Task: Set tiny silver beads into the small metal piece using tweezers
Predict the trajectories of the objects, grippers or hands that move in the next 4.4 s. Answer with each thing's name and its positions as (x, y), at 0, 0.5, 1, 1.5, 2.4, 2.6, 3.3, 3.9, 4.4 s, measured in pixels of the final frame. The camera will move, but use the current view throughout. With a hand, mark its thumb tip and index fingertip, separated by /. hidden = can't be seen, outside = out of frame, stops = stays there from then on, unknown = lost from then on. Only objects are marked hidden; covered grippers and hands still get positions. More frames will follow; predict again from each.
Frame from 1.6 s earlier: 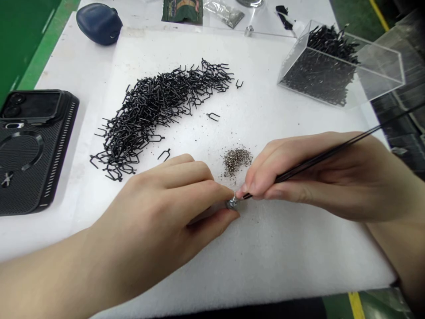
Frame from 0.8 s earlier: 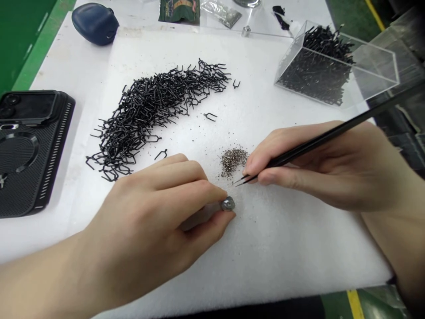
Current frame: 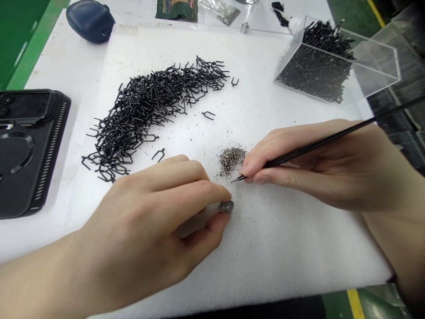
black tweezers: (331, 139) (329, 150) (324, 160) (321, 163) (330, 134) (326, 148) (319, 163) (325, 140) (323, 144)
right hand: (249, 184)/(246, 183) (250, 202)/(251, 204) (248, 208)/(243, 206) (248, 206)/(246, 206) (249, 177)/(252, 182) (248, 197)/(254, 198) (248, 204)/(248, 203) (249, 183)/(253, 181) (248, 181)/(248, 181)

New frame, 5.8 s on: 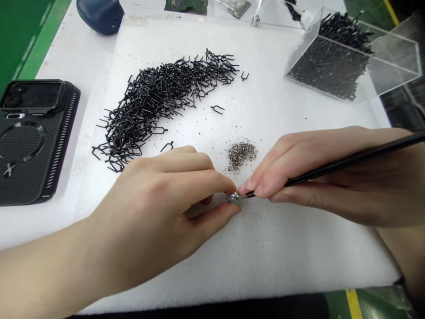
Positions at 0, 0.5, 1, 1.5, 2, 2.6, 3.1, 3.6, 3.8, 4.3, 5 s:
black tweezers: (335, 165) (334, 166) (335, 165) (334, 166) (334, 168) (334, 168) (317, 169) (307, 169) stops
small silver metal block: (234, 198) (235, 198) (234, 198) (234, 198) (234, 198) (235, 198) (233, 198) (233, 197) (234, 197) (231, 199) (232, 178)
small black forked piece: (217, 109) (217, 109) (217, 109) (217, 109) (217, 109) (217, 109) (217, 109) (217, 109) (217, 109) (238, 108) hidden
left hand: (224, 190)/(232, 202) (226, 191)/(232, 198) (230, 194)/(234, 191) (223, 192)/(229, 197) (226, 191)/(232, 198) (228, 194)/(234, 195) (226, 194)/(232, 198) (224, 196)/(235, 195) (225, 196)/(238, 199) (223, 199)/(237, 202) (235, 200)/(266, 168)

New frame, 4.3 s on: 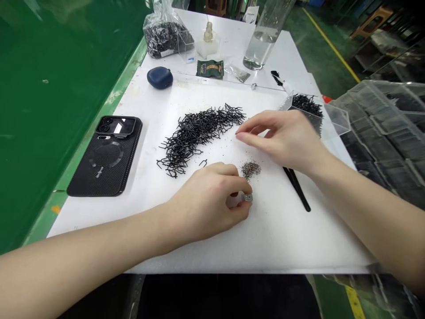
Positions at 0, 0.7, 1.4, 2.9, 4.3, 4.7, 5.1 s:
small silver metal block: (247, 198) (252, 179) (252, 167) (254, 167) (258, 173) stops
small black forked piece: (251, 144) (284, 154) (272, 161) (272, 166) (274, 173) (276, 172) (276, 170)
left hand: (241, 198)/(251, 200) (255, 191)/(271, 172) (258, 175)/(258, 160) (266, 174)/(259, 159) (277, 184)/(262, 167) (274, 182)/(264, 164) (263, 182)/(263, 165)
right hand: (242, 136)/(240, 138) (272, 167)/(286, 147) (271, 163)/(275, 160) (268, 171)/(294, 153) (267, 180)/(295, 171) (267, 182)/(301, 165) (265, 180)/(297, 167)

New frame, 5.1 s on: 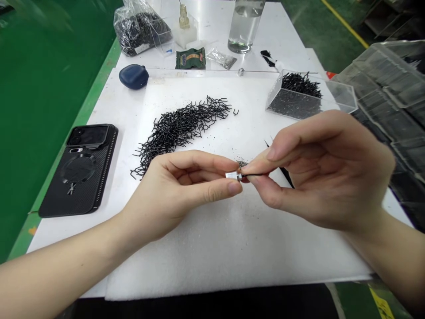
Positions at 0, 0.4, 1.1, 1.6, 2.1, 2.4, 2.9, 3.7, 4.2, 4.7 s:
black tweezers: (286, 175) (286, 175) (286, 175) (286, 175) (286, 175) (286, 175) (286, 175) (286, 175) (286, 175) (354, 101)
small silver metal block: (233, 176) (236, 191) (233, 201) stops
small black forked piece: (254, 175) (273, 144) (266, 154) (267, 155) (265, 154) (270, 155) (275, 151) (333, 71) hidden hidden
left hand: (242, 189)/(238, 170) (243, 199)/(255, 191) (243, 208)/(257, 192) (234, 214)/(284, 159) (226, 210)/(298, 163) (223, 203)/(301, 164) (222, 209)/(300, 159) (224, 200)/(252, 194) (221, 199)/(235, 195) (227, 200)/(237, 190)
right hand: (245, 187)/(274, 172) (262, 155)/(302, 125) (256, 167)/(292, 134) (228, 159)/(271, 77) (243, 166)/(277, 120) (210, 166)/(252, 67) (222, 147)/(264, 57) (335, 76)/(334, 71) (286, 154)/(290, 139) (301, 127)/(279, 134)

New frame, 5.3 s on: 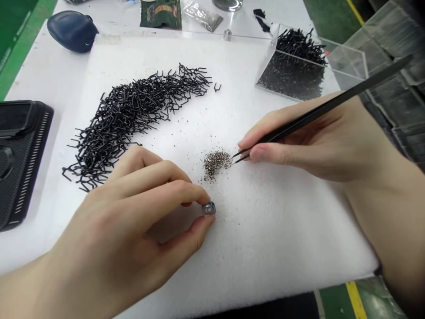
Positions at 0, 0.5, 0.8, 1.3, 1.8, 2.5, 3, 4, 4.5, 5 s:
black tweezers: (323, 109) (309, 113) (308, 112) (309, 112) (301, 120) (289, 155) (296, 123) (295, 131) (294, 132) (292, 131)
left hand: (200, 207)/(210, 210) (203, 207)/(210, 211) (202, 205)/(209, 209) (202, 207)/(209, 211) (208, 203)/(213, 210) (217, 214)/(214, 201) (206, 204)/(211, 210) stops
right hand: (241, 160)/(241, 149) (234, 164)/(239, 153) (235, 162)/(239, 154) (236, 160)/(240, 153) (239, 164)/(245, 155) (221, 208)/(226, 206) (232, 165)/(241, 168) (228, 172)/(231, 165) stops

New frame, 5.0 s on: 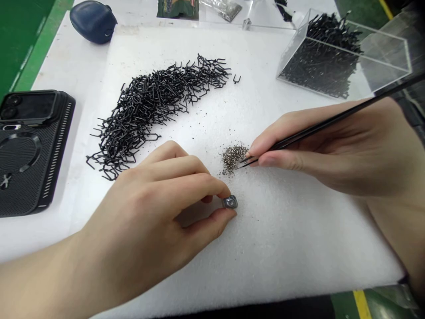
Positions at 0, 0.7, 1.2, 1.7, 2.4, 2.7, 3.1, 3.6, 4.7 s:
black tweezers: (332, 120) (335, 118) (324, 148) (321, 152) (318, 151) (316, 152) (316, 150) (315, 152) (322, 127)
right hand: (246, 165)/(254, 159) (249, 163)/(256, 158) (249, 193)/(256, 192) (248, 200)/(254, 196) (249, 201)/(255, 198) (249, 201)/(255, 197) (246, 198)/(251, 194) (245, 199)/(251, 197) (247, 169)/(251, 167)

